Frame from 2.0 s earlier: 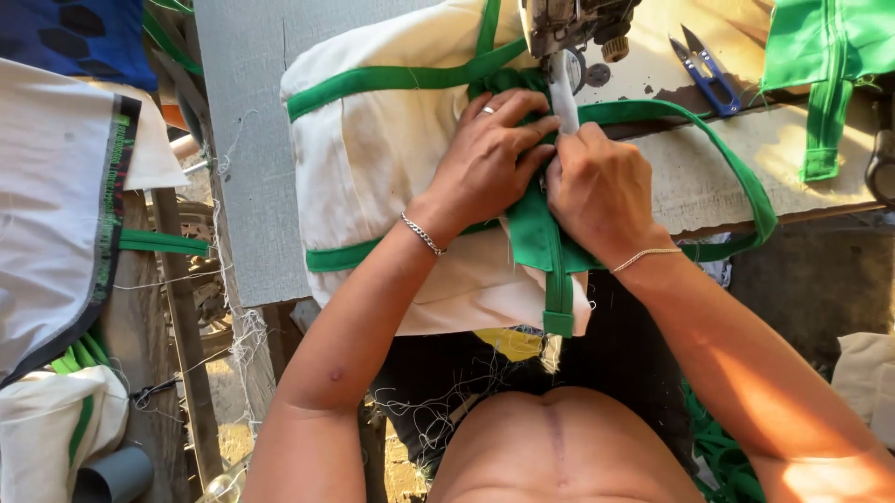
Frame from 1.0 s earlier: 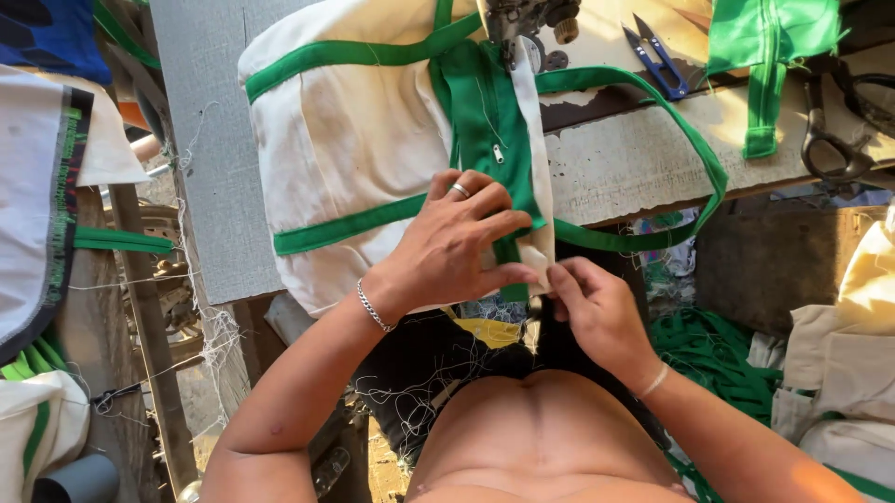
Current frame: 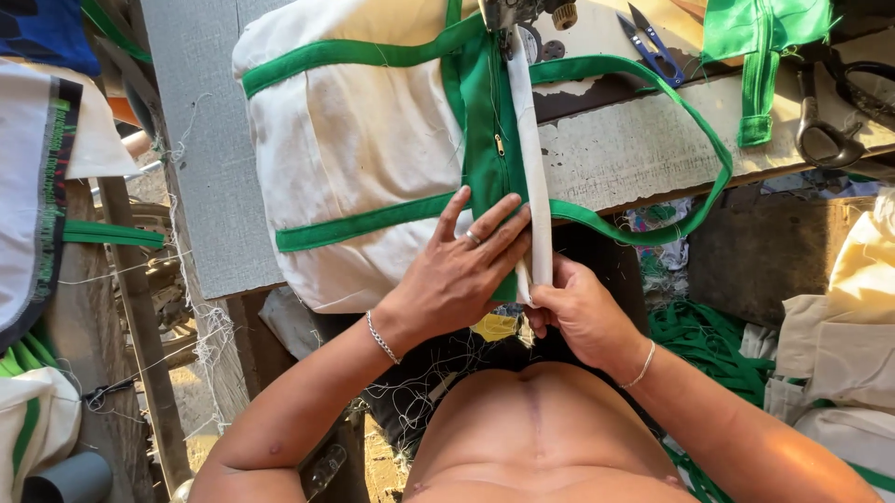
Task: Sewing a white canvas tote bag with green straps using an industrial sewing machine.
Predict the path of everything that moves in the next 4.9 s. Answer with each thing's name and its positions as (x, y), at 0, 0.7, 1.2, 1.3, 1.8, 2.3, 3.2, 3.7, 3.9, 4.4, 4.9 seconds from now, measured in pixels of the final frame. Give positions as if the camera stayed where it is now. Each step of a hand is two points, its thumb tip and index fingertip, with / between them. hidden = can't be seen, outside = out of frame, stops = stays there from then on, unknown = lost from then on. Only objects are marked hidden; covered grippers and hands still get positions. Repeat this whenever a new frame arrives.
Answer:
white canvas tote bag with green straps: (394, 154) (380, 156) (384, 161) (385, 163) (393, 151) (395, 153) (395, 149) (392, 143) (387, 114) (376, 63) (380, 62)
left hand: (506, 292)/(531, 235) (474, 264)/(510, 266) (519, 298)/(528, 264) (536, 299)/(530, 236) (520, 204)/(522, 165) (515, 238)/(529, 211) (506, 248)/(531, 212) (500, 231)/(525, 198) (495, 202)/(521, 171) (471, 126)/(494, 101) (438, 104)/(471, 64)
right hand: (528, 297)/(521, 284) (571, 102)/(575, 54) (527, 263)/(513, 248) (531, 265)/(516, 256) (538, 274)/(523, 268) (540, 275)/(528, 267) (551, 261)/(532, 253) (546, 244)/(524, 237) (539, 213)/(522, 208) (515, 159)/(506, 150) (502, 191)/(504, 185)

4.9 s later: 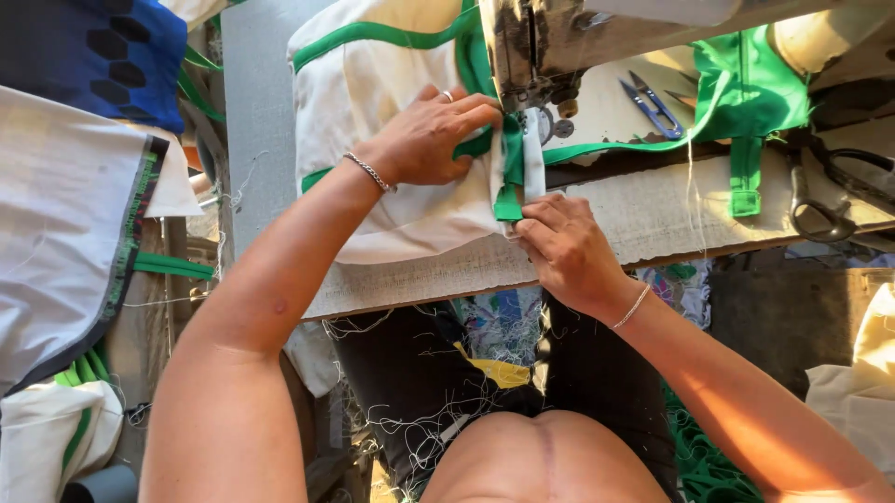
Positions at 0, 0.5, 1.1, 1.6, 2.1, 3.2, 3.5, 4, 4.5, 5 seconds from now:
white canvas tote bag with green straps: (417, 126) (401, 136) (401, 184) (401, 182) (401, 186) (412, 179) (412, 184) (411, 181) (403, 192) (406, 194)
left hand: (464, 161)/(493, 129) (400, 296)/(338, 231) (507, 386)/(472, 360) (483, 222)/(482, 195) (497, 269)/(499, 191) (526, 246)/(513, 223) (510, 205)/(502, 181) (513, 172)/(524, 178) (526, 228)/(524, 193) (524, 237)/(527, 194)
right hand: (516, 236)/(518, 231) (515, 211)/(518, 198) (511, 321)/(503, 330) (514, 338)/(514, 336) (495, 324)/(495, 322) (524, 329)/(526, 329) (531, 330)/(530, 326) (542, 332)/(543, 327) (547, 334)/(540, 333) (537, 200)/(549, 146)

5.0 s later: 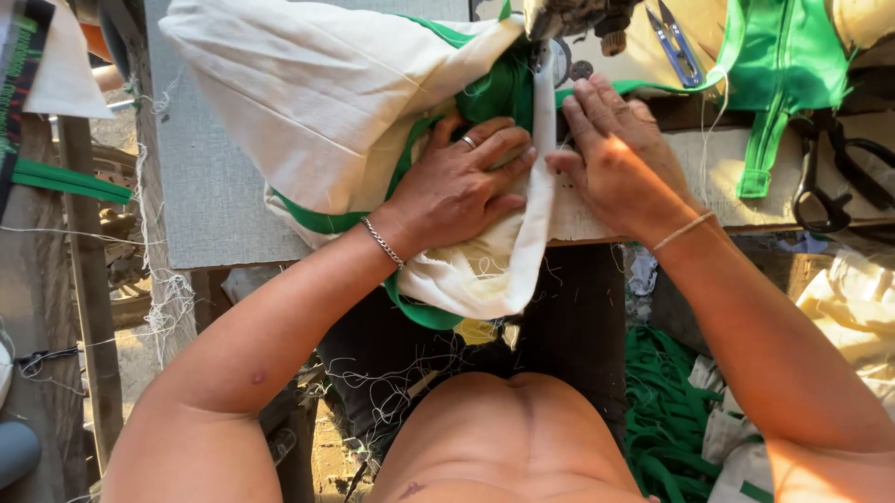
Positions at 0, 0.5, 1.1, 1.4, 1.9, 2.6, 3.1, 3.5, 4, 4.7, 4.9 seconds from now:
white canvas tote bag with green straps: (389, 133) (385, 128) (397, 130) (394, 143) (396, 157) (396, 159) (399, 158) (393, 155) (401, 147) (399, 124) (397, 128)
left hand: (522, 199)/(531, 150) (515, 199)/(524, 149) (538, 320)/(510, 234) (548, 281)/(509, 235) (521, 264)/(511, 212) (520, 267)/(496, 241) (508, 255)/(509, 240) (504, 252)/(512, 265) (532, 253)/(530, 250) (494, 224)/(511, 186) (512, 231)/(517, 201)
right hand: (545, 159)/(567, 95) (534, 256)/(503, 243) (531, 243)/(508, 234) (527, 201)/(521, 200) (526, 199)/(530, 202) (528, 187)/(523, 191) (531, 184)/(524, 186) (521, 192)/(514, 196) (533, 266)/(535, 268) (513, 272)/(510, 271) (542, 272)/(535, 270)

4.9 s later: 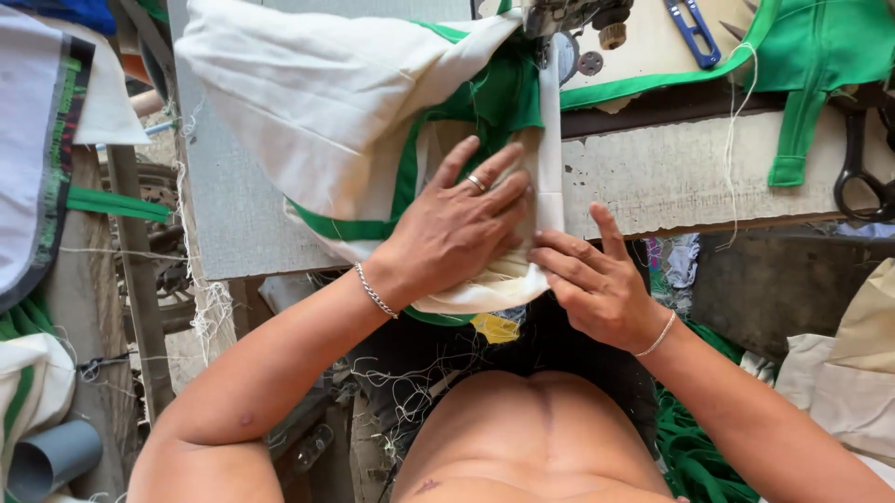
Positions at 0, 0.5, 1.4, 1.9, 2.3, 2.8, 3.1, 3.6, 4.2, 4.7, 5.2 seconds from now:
white canvas tote bag with green straps: (399, 140) (392, 124) (396, 140) (396, 140) (387, 134) (389, 126) (386, 118) (392, 124) (388, 114) (375, 76) (390, 65)
left hand: (520, 236)/(524, 206) (496, 230)/(530, 184) (531, 221)/(538, 156) (528, 225)/(540, 162) (535, 234)/(540, 156) (539, 217)/(542, 146) (537, 208)/(540, 139) (535, 218)/(539, 143) (539, 205)/(535, 125) (531, 168)/(527, 90) (463, 160)/(452, 82)
right hand: (546, 280)/(540, 277) (520, 274)/(516, 274) (538, 277)/(530, 276) (519, 230)/(525, 207) (527, 234)/(525, 210) (539, 220)/(535, 197) (539, 212)/(538, 182) (540, 217)/(537, 180) (538, 199)/(539, 180) (536, 170)/(529, 144) (540, 166)/(532, 140)

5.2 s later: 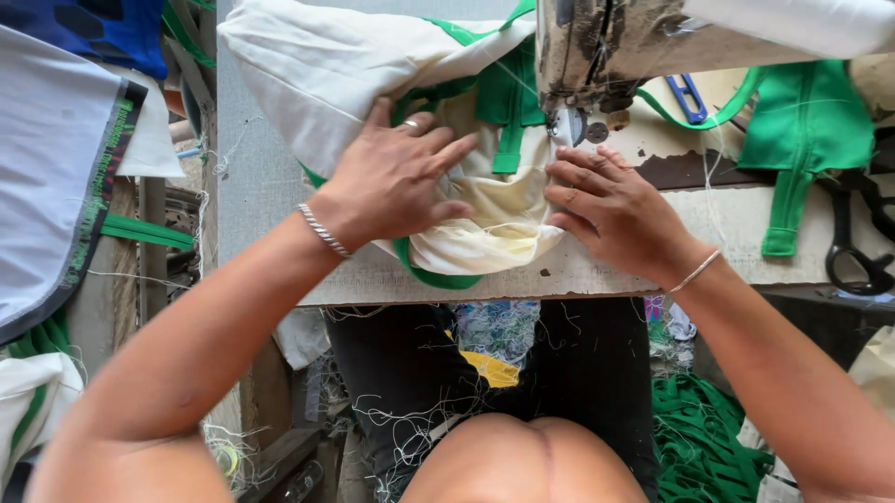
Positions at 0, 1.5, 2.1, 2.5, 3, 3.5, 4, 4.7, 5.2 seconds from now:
white canvas tote bag with green straps: (420, 123) (382, 260) (394, 258) (375, 263) (399, 281) (394, 221) (383, 157) (425, 240) (427, 236)
left hand: (481, 211)/(475, 140) outside/(348, 441) (375, 358)/(395, 372) (426, 414)/(371, 389) (435, 409)/(431, 407) (477, 303)/(478, 247) (476, 318)/(476, 309) (537, 290)/(554, 270) (563, 277)/(542, 257)
right hand: (552, 220)/(546, 195) (488, 385)/(480, 353) (507, 296)/(511, 302) (478, 362)/(506, 347) (514, 397)/(522, 394) (484, 369)/(487, 363) (465, 134)/(484, 161) (515, 384)/(511, 392) (519, 400)/(517, 399)

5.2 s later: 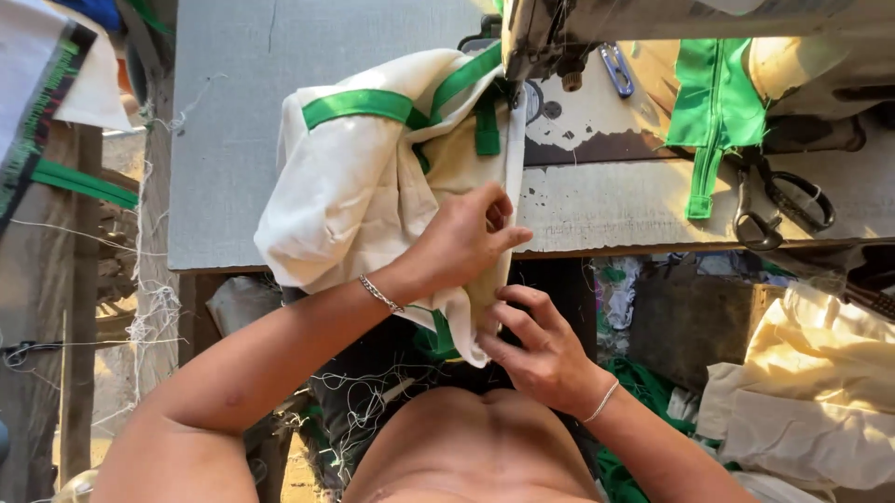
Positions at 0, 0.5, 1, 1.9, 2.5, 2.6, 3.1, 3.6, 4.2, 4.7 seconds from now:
white canvas tote bag with green straps: (399, 189) (398, 195) (409, 194) (399, 179) (408, 177) (409, 182) (413, 187) (416, 167) (415, 141) (411, 116)
left hand: (524, 234)/(505, 217) (506, 241)/(488, 225) (504, 239)/(511, 212) (494, 250)/(489, 247) (510, 279)/(505, 208) (512, 283)/(506, 208) (516, 287)/(513, 206) (515, 266)/(513, 187) (507, 242)/(510, 164) (509, 211)/(515, 132)
right hand: (485, 339)/(482, 342) (503, 228)/(480, 208) (517, 228)/(498, 218) (509, 223)/(495, 209) (523, 227)/(500, 215) (524, 226)/(499, 216) (530, 225)/(504, 215) (527, 206)/(505, 193) (520, 177)/(510, 173) (517, 159)/(503, 146)

